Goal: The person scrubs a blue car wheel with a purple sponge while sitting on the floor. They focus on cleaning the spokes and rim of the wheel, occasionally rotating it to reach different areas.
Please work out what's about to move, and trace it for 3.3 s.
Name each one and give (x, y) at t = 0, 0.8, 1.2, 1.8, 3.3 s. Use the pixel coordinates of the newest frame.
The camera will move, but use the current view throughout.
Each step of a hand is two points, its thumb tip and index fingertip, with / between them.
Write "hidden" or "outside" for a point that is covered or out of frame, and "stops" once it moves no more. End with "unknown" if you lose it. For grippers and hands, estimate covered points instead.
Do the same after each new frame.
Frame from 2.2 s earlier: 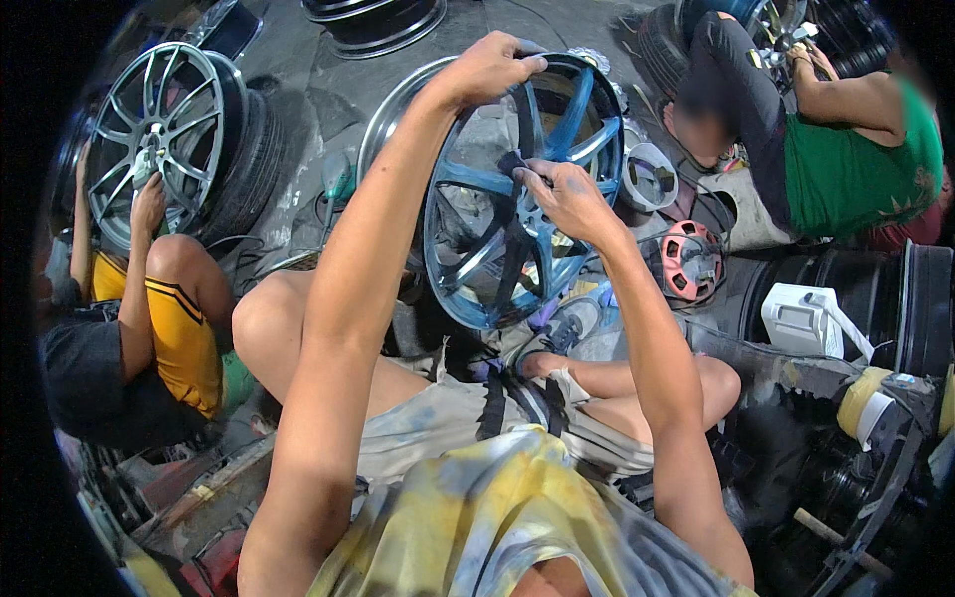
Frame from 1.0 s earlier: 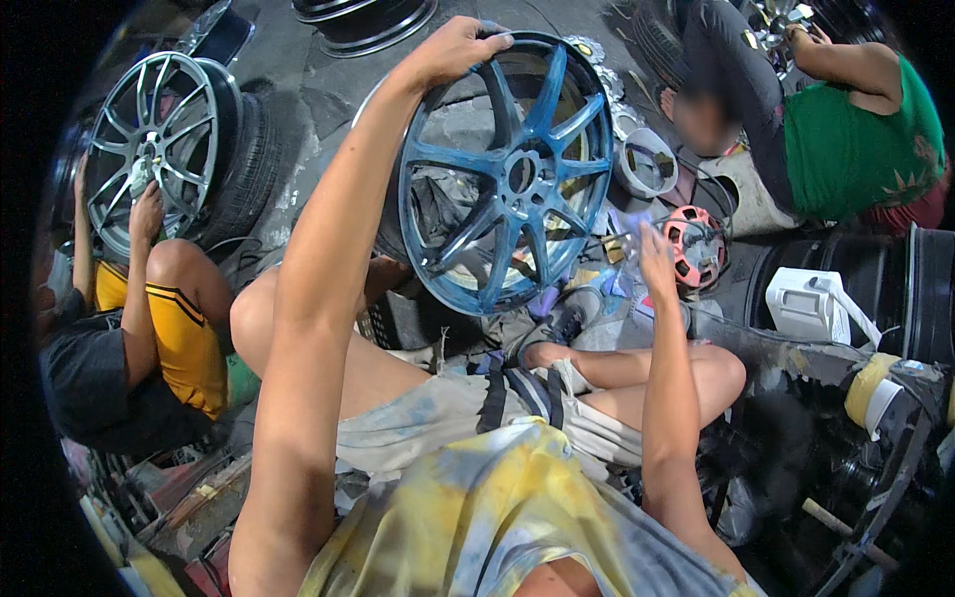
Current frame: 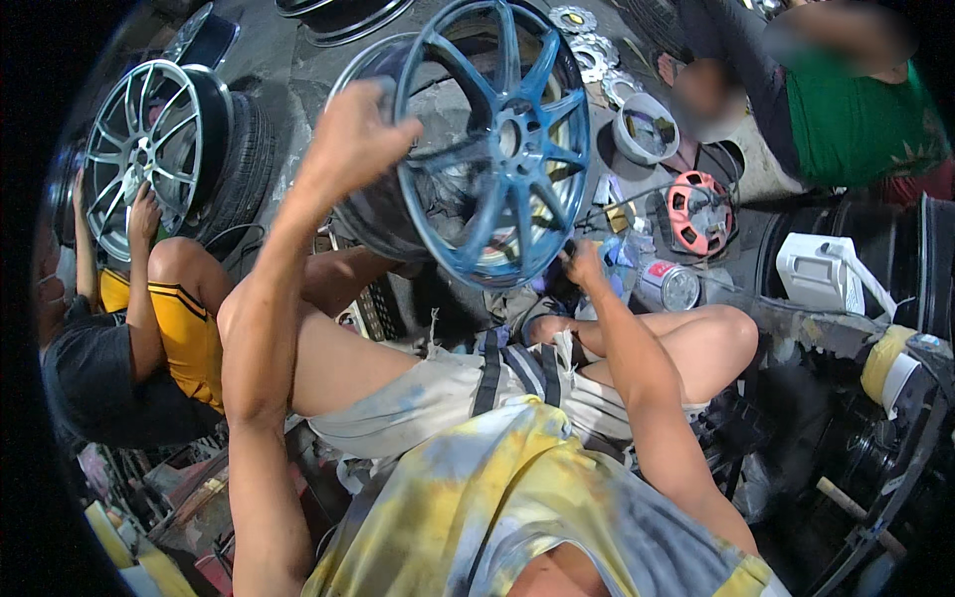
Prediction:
blue spoked car wheel: (497, 140) (522, 132) (496, 144) (467, 146) (470, 159)
small purple sponge: (570, 249) (603, 230) (487, 124) (364, 139) (425, 145)
left hand: (410, 123)/(385, 124) (438, 32)/(416, 33) (442, 43)/(410, 70) (341, 79)/(335, 117) (373, 70)/(359, 103)
right hand: (561, 259)/(570, 252) (591, 227)/(598, 222) (502, 138)/(497, 123) (392, 155)/(383, 139) (436, 161)/(431, 143)

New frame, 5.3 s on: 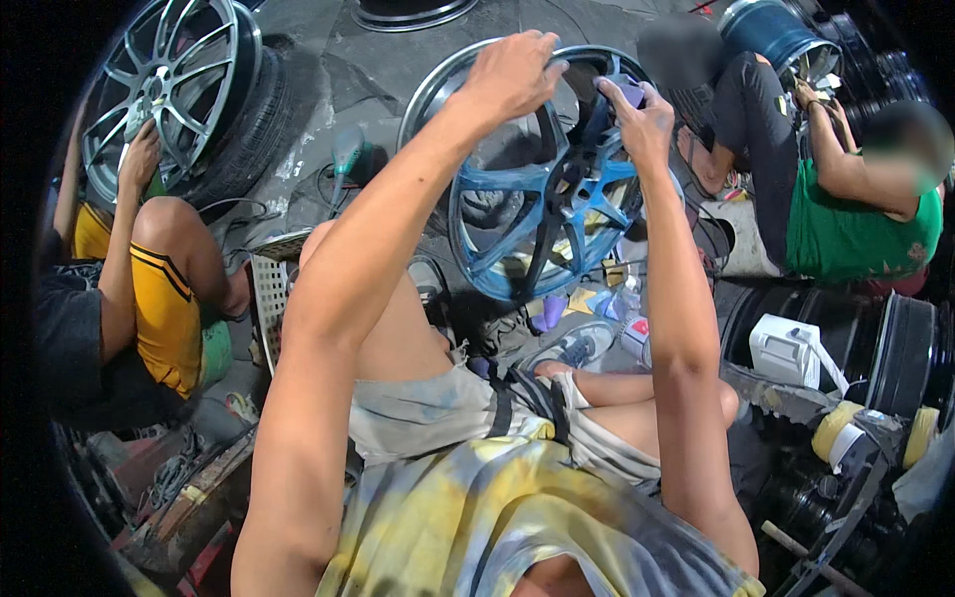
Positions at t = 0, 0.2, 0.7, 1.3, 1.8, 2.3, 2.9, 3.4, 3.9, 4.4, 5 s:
blue spoked car wheel: (555, 175) (558, 173) (559, 178) (569, 187) (566, 194) (578, 189) (572, 185) stops
small purple sponge: (627, 91) (626, 179) (599, 297) (546, 302) (585, 296) (629, 152) (651, 108) (660, 106) (653, 111) (626, 143) (649, 117)
left hand: (563, 68)/(547, 45) (561, 57)/(539, 43) (569, 53)/(530, 53) (586, 64)/(546, 60) (583, 75)/(536, 67) (625, 74)/(571, 73) (630, 67)/(577, 75) (626, 69)/(574, 74) (626, 68)/(577, 69) (635, 73)/(584, 75) (632, 72)/(591, 71)
right hand: (597, 103)/(615, 117) (613, 168)/(621, 171) (595, 295)/(601, 298) (537, 321)/(538, 307) (588, 290)/(583, 293) (624, 183)/(621, 165) (650, 151)/(638, 125) (654, 135)/(653, 110) (654, 136)/(651, 110) (642, 162)/(632, 139) (646, 142)/(644, 123)

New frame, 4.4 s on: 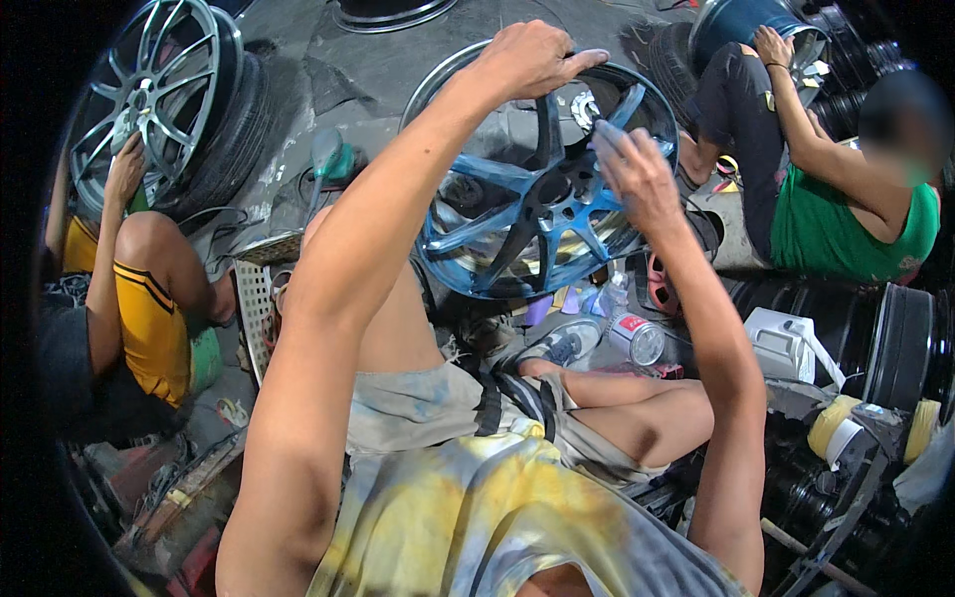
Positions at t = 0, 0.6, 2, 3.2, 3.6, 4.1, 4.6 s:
blue spoked car wheel: (546, 181) (544, 182) (543, 178) (533, 184) (541, 194) (558, 202) (540, 204)
small purple sponge: (603, 133) (625, 106) (607, 114) (554, 164) (547, 166) (572, 176) (536, 201)
left hand: (607, 60)/(556, 66) (605, 59)/(563, 61) (597, 52)/(553, 61) (553, 64)/(502, 61) (565, 84)/(535, 77) (601, 102)/(564, 90) (550, 92)/(513, 90)
right hand: (620, 153)/(609, 129) (624, 131)/(620, 111) (619, 146)/(604, 115) (562, 173)/(558, 175) (551, 184)/(550, 174) (575, 195)/(570, 182) (544, 225)/(539, 195)

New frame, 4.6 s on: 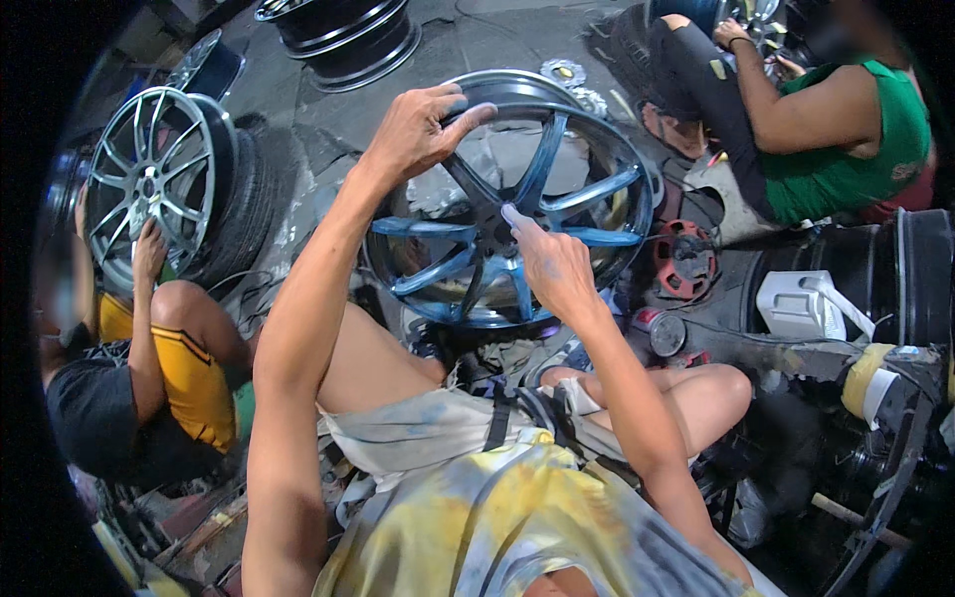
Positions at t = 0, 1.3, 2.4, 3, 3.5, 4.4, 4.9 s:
blue spoked car wheel: (507, 216) (489, 207) (499, 201) (511, 193) (511, 190) (494, 222) (505, 212)
small purple sponge: (510, 215) (409, 165) (470, 176) (522, 162) (587, 205) (554, 283) (578, 307)
left hand: (488, 113)/(460, 119) (414, 111)/(395, 128) (445, 95)/(418, 116) (496, 76)/(456, 99) (503, 64)/(464, 87) (444, 108)/(412, 124) (462, 86)/(424, 97)
right hand: (523, 236)/(513, 209) (434, 192)/(428, 175) (480, 206)/(474, 164) (543, 181)/(523, 151) (589, 213)/(587, 201) (552, 283)/(550, 285) (578, 309)/(585, 308)

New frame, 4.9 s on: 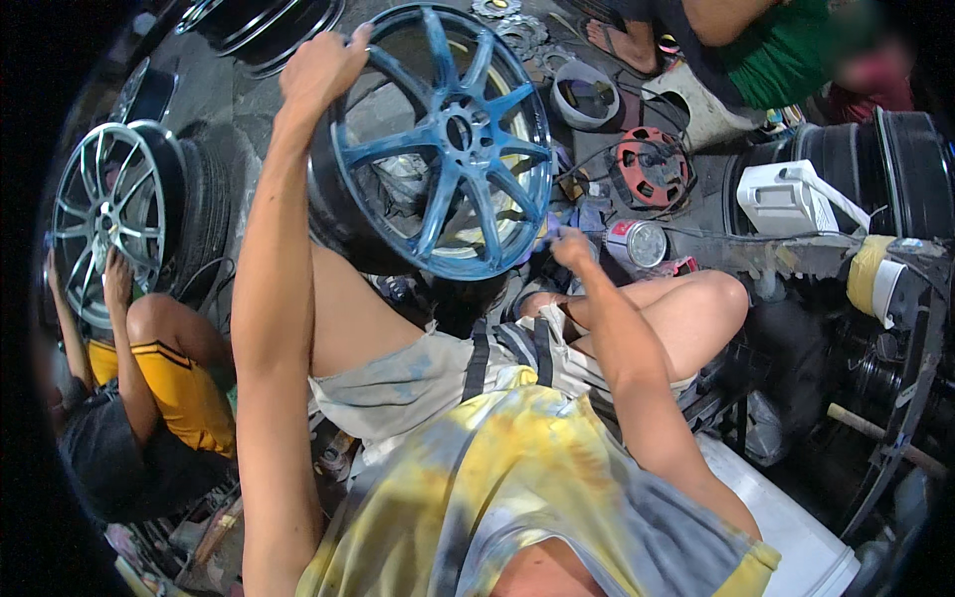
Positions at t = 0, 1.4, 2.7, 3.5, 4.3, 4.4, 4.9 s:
small purple sponge: (551, 231) (562, 137) (494, 84) (499, 66) (500, 50) (499, 68) (497, 42)
left hand: (373, 26)/(341, 48) (415, 13)/(387, 44) (417, 13)/(396, 42) (425, 11)/(404, 35) stops
right hand: (551, 233)/(558, 232) (575, 129)/(559, 125) (476, 95)/(493, 86) (476, 76)/(497, 76) (475, 64)/(500, 65) (477, 76)/(500, 78) (479, 60)/(498, 54)

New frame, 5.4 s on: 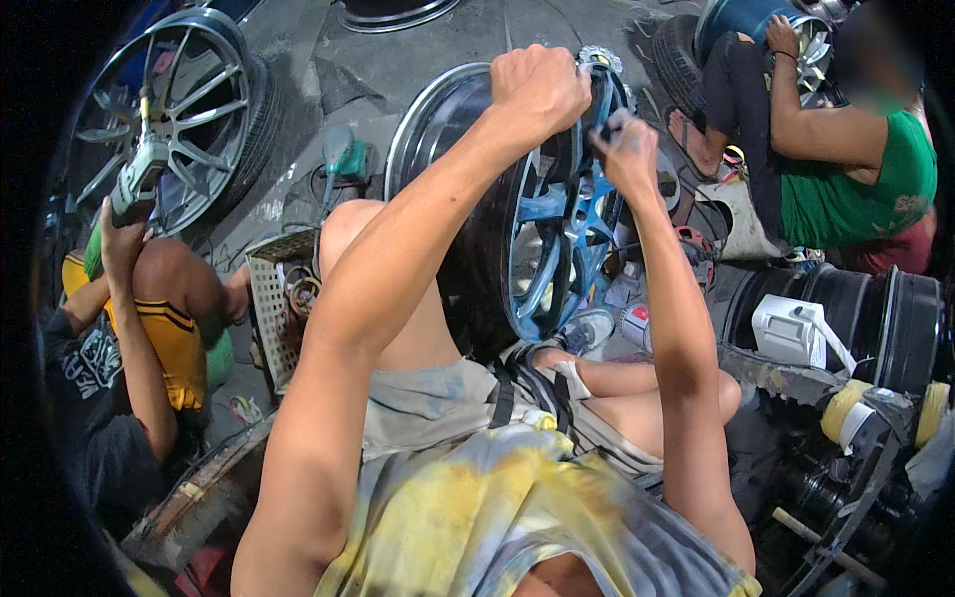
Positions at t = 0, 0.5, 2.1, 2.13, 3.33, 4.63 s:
blue spoked car wheel: (540, 196) (539, 197) (532, 187) (531, 188) (516, 174) (505, 143)
small purple sponge: (613, 124) (620, 170) (592, 284) (590, 283) hidden (562, 270)
left hand: (591, 71)/(559, 79) (582, 68)/(548, 77) (497, 39)/(491, 62) (499, 39)/(492, 63) (511, 43)/(503, 40) (499, 250)/(485, 239)
right hand: (593, 129)/(613, 129) (605, 172)/(625, 170) (585, 290)/(592, 283) (585, 289)/(592, 283) (563, 298)/(568, 283) (557, 268)/(580, 257)

